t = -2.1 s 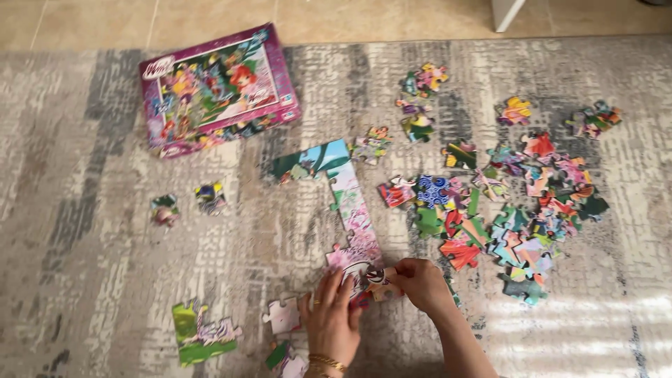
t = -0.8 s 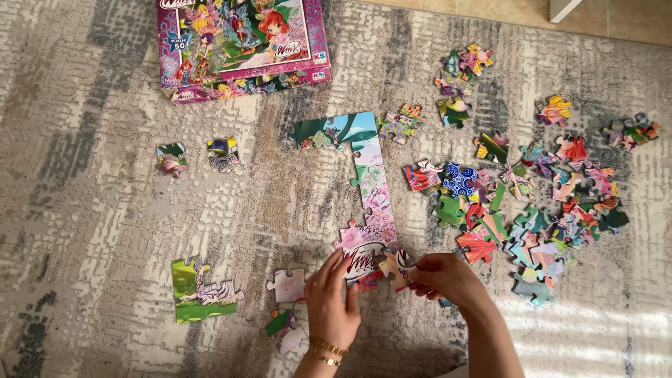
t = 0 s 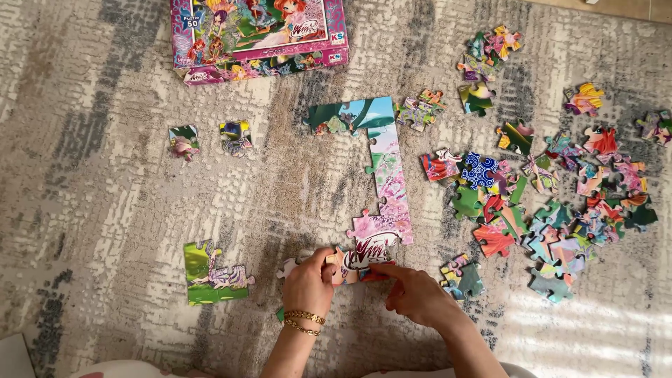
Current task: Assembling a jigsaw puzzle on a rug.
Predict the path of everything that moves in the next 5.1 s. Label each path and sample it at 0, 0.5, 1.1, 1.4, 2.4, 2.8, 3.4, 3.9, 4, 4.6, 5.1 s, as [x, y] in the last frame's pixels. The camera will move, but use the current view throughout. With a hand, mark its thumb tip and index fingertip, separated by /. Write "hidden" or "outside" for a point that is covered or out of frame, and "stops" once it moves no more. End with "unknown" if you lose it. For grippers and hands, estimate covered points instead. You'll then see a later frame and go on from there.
pale pink puzzle piece: [289, 270] [289, 270] [289, 270] [289, 270] [289, 270] [289, 270] [289, 270] [304, 266] [305, 267] [322, 265] [322, 263]
left hand: [335, 264]/[331, 252] [334, 272]/[327, 254] [378, 318]/[354, 270] [330, 298]/[316, 266] [381, 317]/[365, 262] [381, 317]/[363, 264] [352, 313]/[325, 266] [306, 289]/[291, 243] [307, 288]/[295, 245] [318, 285]/[311, 245] [331, 319]/[338, 263]
right hand: [392, 305]/[373, 265] [390, 308]/[372, 267] [393, 311]/[371, 269] [444, 285]/[413, 248] [547, 229]/[539, 223] [543, 227]/[536, 222] [542, 225]/[535, 221] [539, 225]/[531, 220] stops

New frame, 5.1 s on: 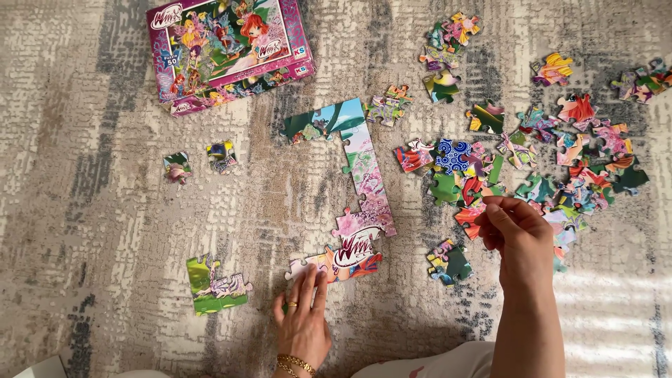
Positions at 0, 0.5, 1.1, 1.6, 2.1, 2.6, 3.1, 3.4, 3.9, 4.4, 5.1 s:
green and lilac puzzle piece: hidden hidden [295, 315] [276, 281] [278, 278] [278, 278] [280, 279] [280, 278] [280, 270] stops
orange-pink puzzle piece with blue patterned back: [453, 155] [453, 155] [453, 155] [453, 155] [453, 155] [453, 155] [453, 155] [453, 155] [453, 155] [453, 155] [457, 112]
left hand: [321, 322]/[321, 268] [297, 312]/[295, 269] [303, 336]/[274, 308] [264, 278]/[262, 268] [267, 272]/[267, 262] [268, 274]/[265, 266] [285, 294]/[276, 267] [284, 298]/[278, 270] [320, 316]/[292, 276] [405, 248]/[395, 213] [456, 113]/[463, 99]
right hand: [494, 206]/[487, 201] [494, 205]/[489, 201] [495, 205]/[489, 201] [492, 205]/[486, 201] [492, 205]/[486, 202] [491, 206]/[485, 201] [490, 206]/[486, 201] [487, 206]/[483, 201] [492, 208]/[489, 202] outside/[667, 232] outside/[664, 218]

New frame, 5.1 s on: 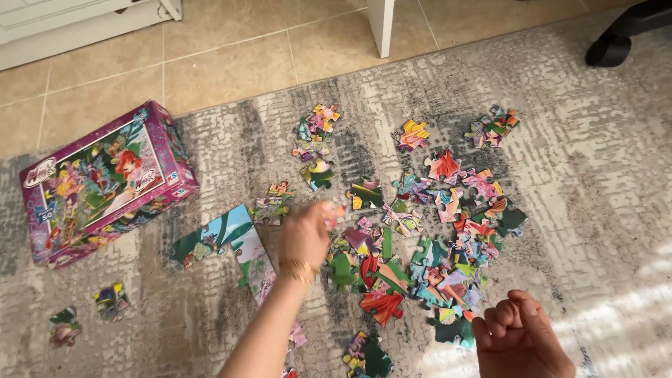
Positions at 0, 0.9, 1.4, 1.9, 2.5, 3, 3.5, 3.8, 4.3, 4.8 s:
dark green puzzle piece with yellow flower: [365, 194] [407, 274] [358, 324] [335, 349] [189, 261] [190, 259] [190, 263] [197, 294] [174, 288] [166, 289]
left hand: [322, 223]/[327, 207] [390, 296]/[389, 283] [336, 357]/[338, 344] [284, 375]/[289, 367] [151, 282]/[154, 279] [153, 275]/[157, 275] [151, 281]/[155, 279] [160, 316]/[162, 312] [138, 311]/[138, 305] [146, 313]/[129, 311]
right hand: [534, 307]/[517, 296] [483, 296]/[484, 284] [360, 328]/[356, 312] [342, 344]/[339, 336] [362, 324]/[361, 314] stops

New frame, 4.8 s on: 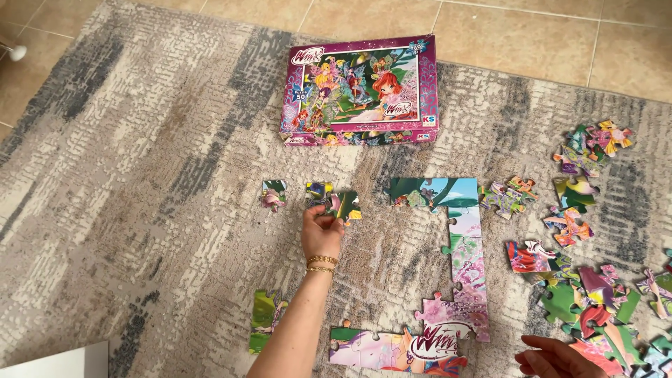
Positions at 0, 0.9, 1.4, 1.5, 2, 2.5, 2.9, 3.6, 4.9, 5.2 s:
dark green puzzle piece with yellow flower: [345, 206] [338, 193] [359, 207] [365, 205] [298, 192] [297, 191] [298, 190] [298, 190] [290, 187] [290, 187]
blue and yellow puzzle piece: [318, 193] [318, 193] [335, 199] [338, 200] [340, 192] stops
left hand: [341, 221]/[328, 211] [329, 206]/[321, 203] [347, 219]/[321, 193] [349, 217]/[322, 193] [290, 205]/[279, 205] [288, 204]/[275, 206] [301, 213]/[295, 198] [311, 216]/[295, 194] [346, 203]/[335, 190] [358, 195]/[341, 184]
right hand: [531, 352]/[527, 341] [531, 352]/[527, 339] [530, 354]/[526, 343] [531, 354]/[526, 342] [530, 355]/[525, 343] [529, 354]/[525, 344] [529, 352]/[524, 342] [531, 355]/[527, 344] [541, 348]/[536, 334] outside

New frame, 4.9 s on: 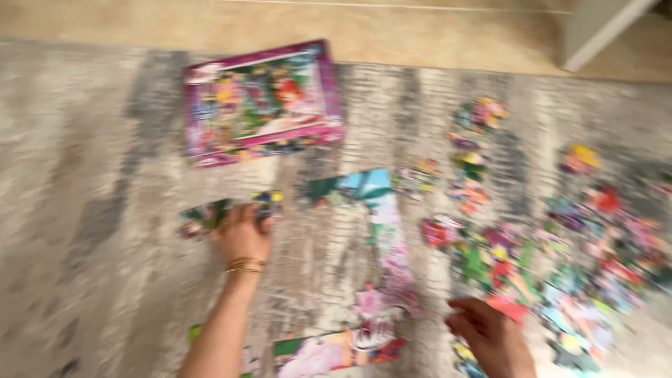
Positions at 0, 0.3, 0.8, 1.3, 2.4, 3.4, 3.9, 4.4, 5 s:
green puzzle piece with pale flower bud: [470, 165] [470, 165] [470, 165] [470, 165] [420, 286] [241, 211] [247, 213] [242, 240] [282, 225]
left hand: [267, 220]/[254, 209] [277, 210]/[256, 202] [458, 256]/[452, 219] [495, 310]/[489, 264] [419, 275]/[415, 263] unknown
right hand: [457, 317]/[453, 306] [559, 303]/[552, 294] outside outside [438, 291]/[443, 280] [236, 206]/[242, 203] [243, 207]/[249, 205] [242, 229]/[243, 231] [285, 237]/[290, 223]

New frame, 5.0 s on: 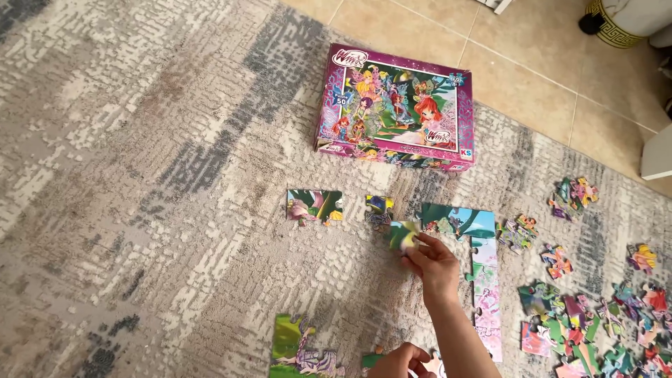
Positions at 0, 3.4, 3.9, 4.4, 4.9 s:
green puzzle piece with pale flower bud: [404, 236] [296, 263] [298, 258] stops
right hand: [412, 250]/[416, 238] [310, 259]/[309, 246] [324, 265]/[322, 253] outside outside/[592, 377]

